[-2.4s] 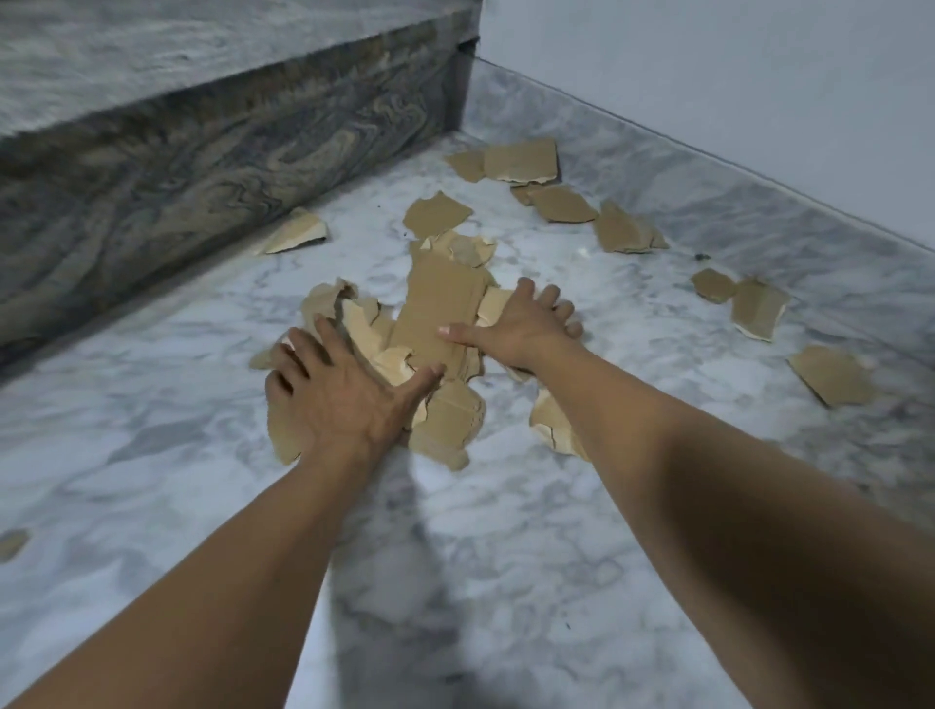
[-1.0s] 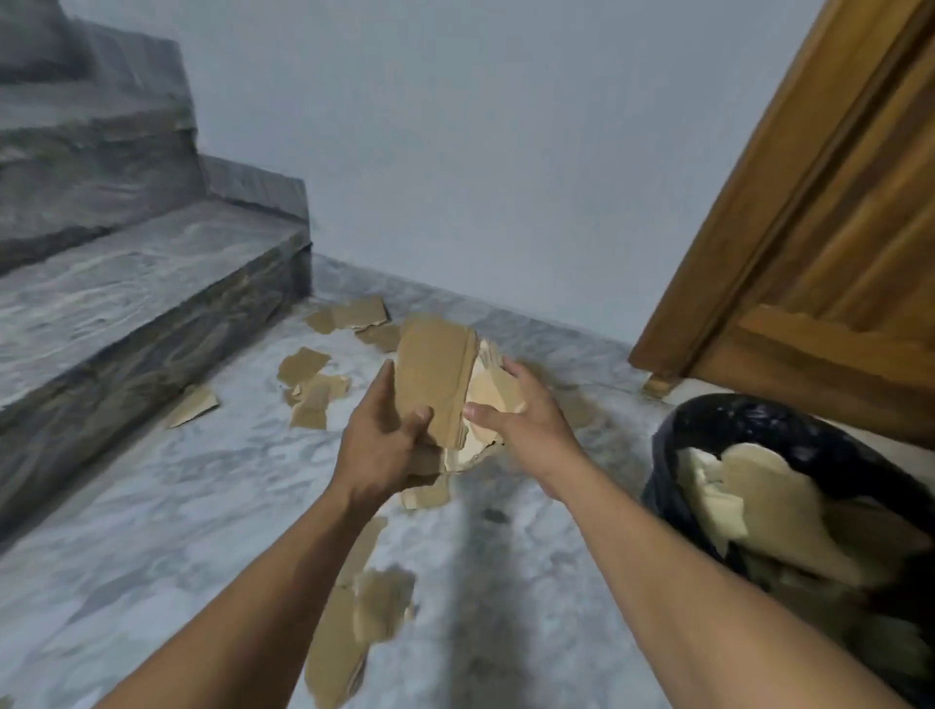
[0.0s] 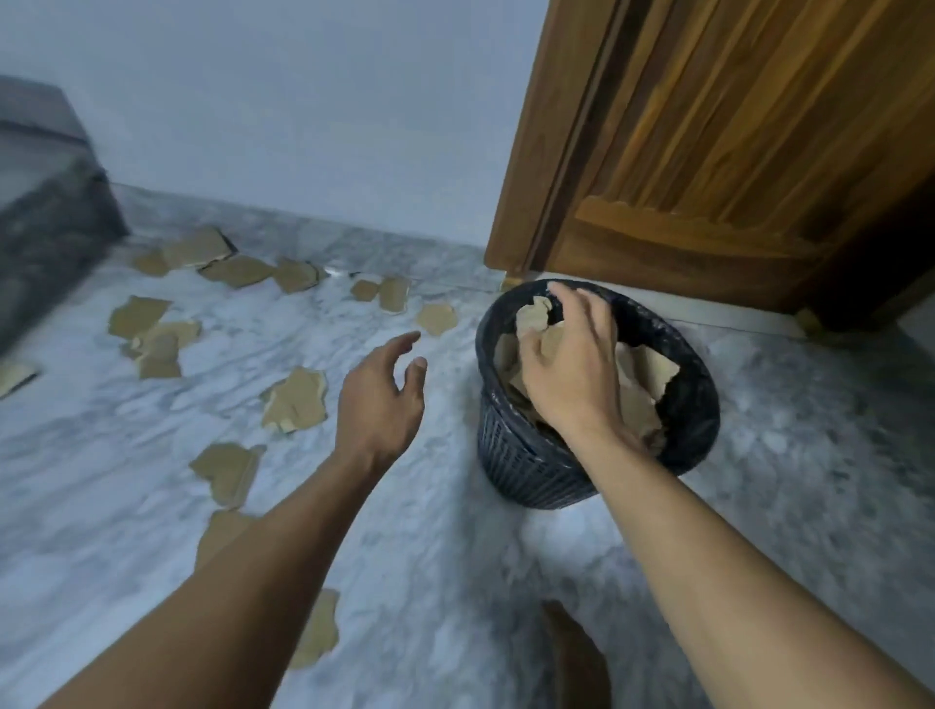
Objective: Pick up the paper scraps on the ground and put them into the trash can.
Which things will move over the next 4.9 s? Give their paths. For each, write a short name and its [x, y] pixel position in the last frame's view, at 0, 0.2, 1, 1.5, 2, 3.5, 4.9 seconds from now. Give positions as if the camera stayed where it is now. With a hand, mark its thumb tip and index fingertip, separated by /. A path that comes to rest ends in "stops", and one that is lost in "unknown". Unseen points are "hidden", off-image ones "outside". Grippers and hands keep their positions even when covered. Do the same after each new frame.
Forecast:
small handful of cardboard scraps: [226, 538] [226, 538] [220, 456] [185, 401] [87, 403] [68, 383] [514, 195]
handful of torn cardboard scraps: [153, 339] [153, 339] [153, 339] [176, 330] [119, 333] [89, 303] [597, 142]
left hand: [420, 355]/[417, 329] [320, 484]/[288, 450] [270, 476]/[224, 434] [213, 413]/[180, 380] [100, 398]/[27, 367] [64, 381]/[15, 365] [518, 143]/[517, 119]
right hand: [530, 329]/[552, 289] [406, 403]/[428, 353] [256, 466]/[273, 394] [198, 360]/[221, 313] [120, 369]/[148, 309] [90, 312]/[108, 289] [605, 151]/[645, 66]

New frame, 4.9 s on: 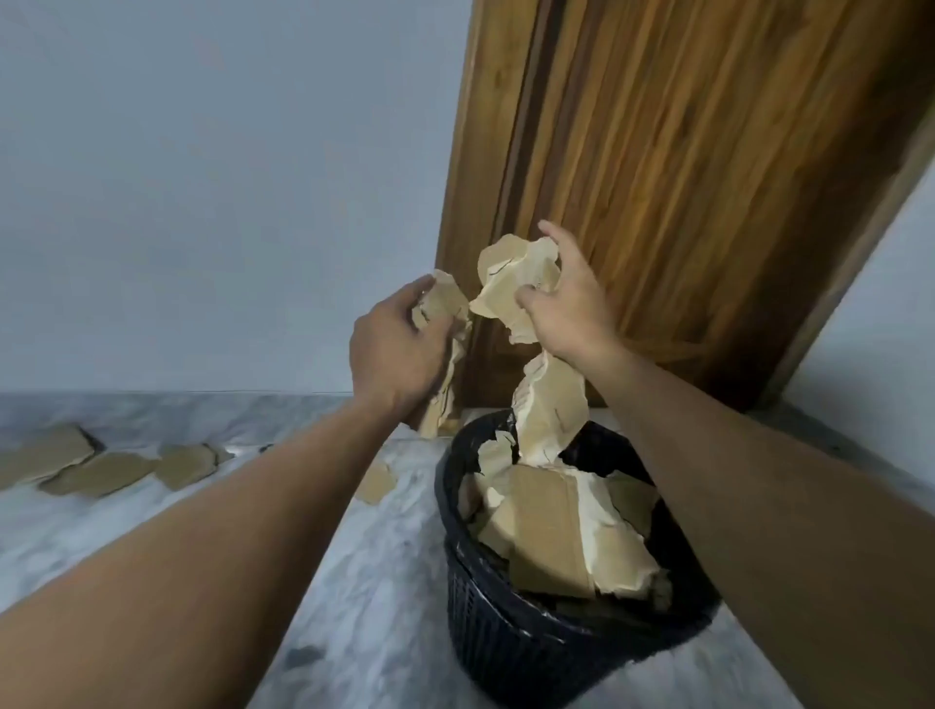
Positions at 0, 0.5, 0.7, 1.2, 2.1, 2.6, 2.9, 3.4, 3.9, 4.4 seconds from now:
small handful of cardboard scraps: [443, 344] [501, 515] [501, 515] hidden hidden hidden hidden hidden hidden hidden
handful of torn cardboard scraps: [517, 285] [585, 513] [585, 513] hidden hidden hidden hidden hidden hidden hidden
bunch of flat cardboard scraps: [102, 471] [102, 471] [102, 471] [102, 471] [102, 471] [118, 472] [103, 480] [86, 498] [96, 499] [110, 508]
left hand: [444, 294]/[436, 272] [504, 388]/[510, 413] [422, 382]/[431, 394] [115, 493]/[110, 475] [90, 467]/[7, 444] [107, 483]/[68, 469] [88, 498]/[64, 463] [72, 485]/[12, 471] [78, 530]/[21, 491] [84, 536]/[67, 489]
right hand: [528, 292]/[545, 219] [557, 409]/[580, 403] [517, 401]/[546, 379] [232, 408]/[280, 387] [251, 458]/[297, 441] [140, 476]/[199, 447] [139, 478]/[154, 445] [102, 483]/[165, 454] [99, 500]/[148, 480] [115, 503]/[138, 480]

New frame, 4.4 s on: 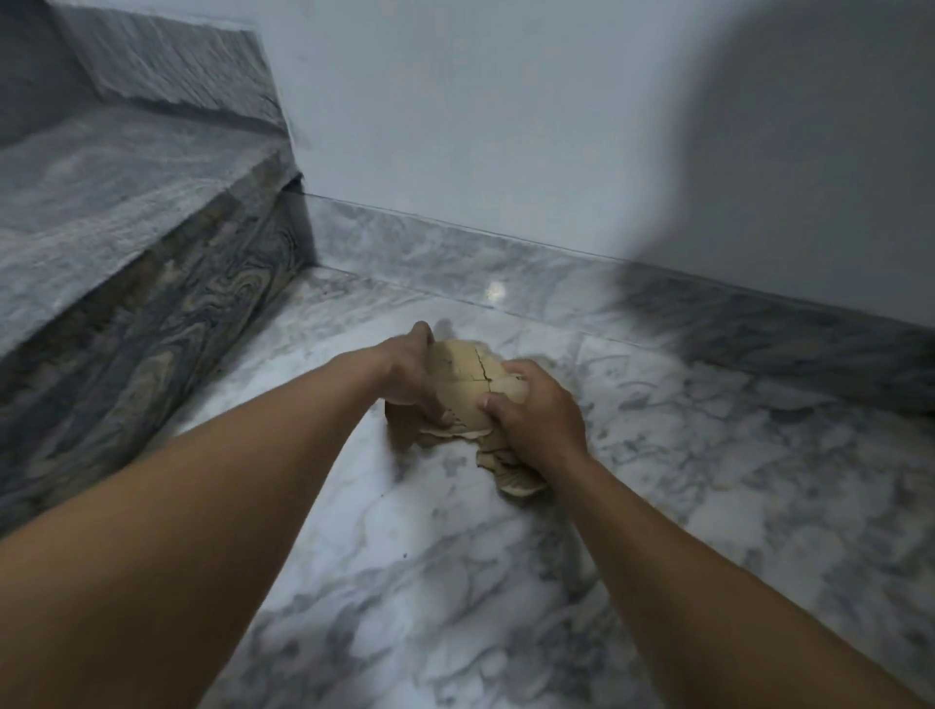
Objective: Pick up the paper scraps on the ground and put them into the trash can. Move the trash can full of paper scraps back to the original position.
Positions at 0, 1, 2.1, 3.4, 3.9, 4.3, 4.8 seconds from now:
bunch of flat cardboard scraps: [475, 395] [587, 545] [572, 618] outside outside outside hidden
left hand: [453, 426]/[430, 351] [535, 567]/[525, 513] [533, 708]/[489, 653] unknown
right hand: [483, 393]/[502, 365] [626, 524]/[637, 504] [600, 632]/[621, 608] unknown

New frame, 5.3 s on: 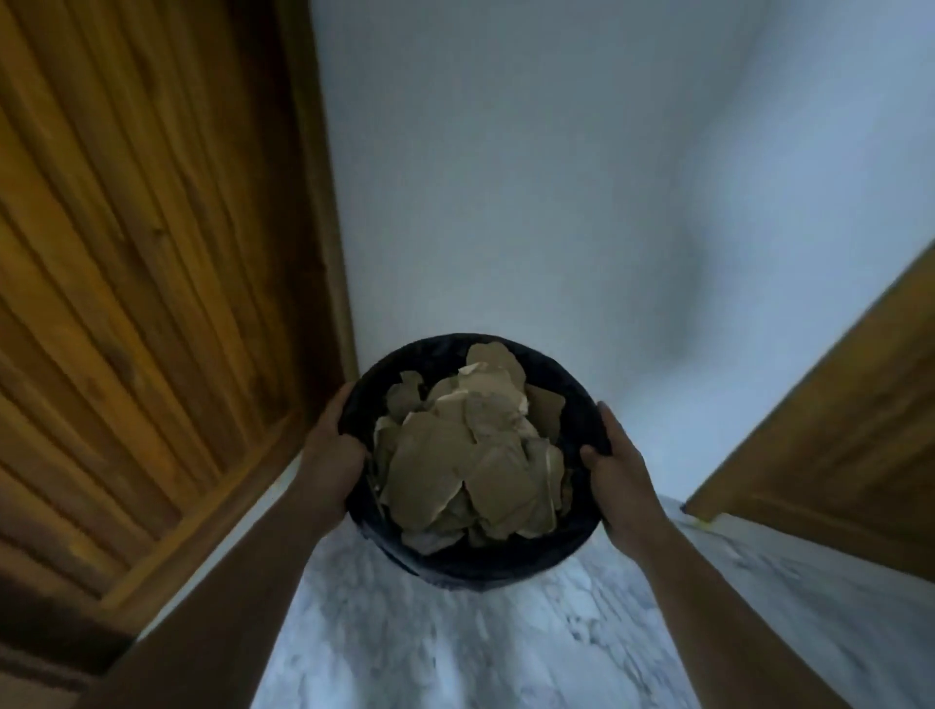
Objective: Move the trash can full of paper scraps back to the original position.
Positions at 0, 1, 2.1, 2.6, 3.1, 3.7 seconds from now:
black mesh trash can: [473, 460] outside hidden hidden hidden hidden
bunch of flat cardboard scraps: [470, 446] outside hidden hidden hidden hidden
left hand: [377, 438]/[371, 380] outside unknown

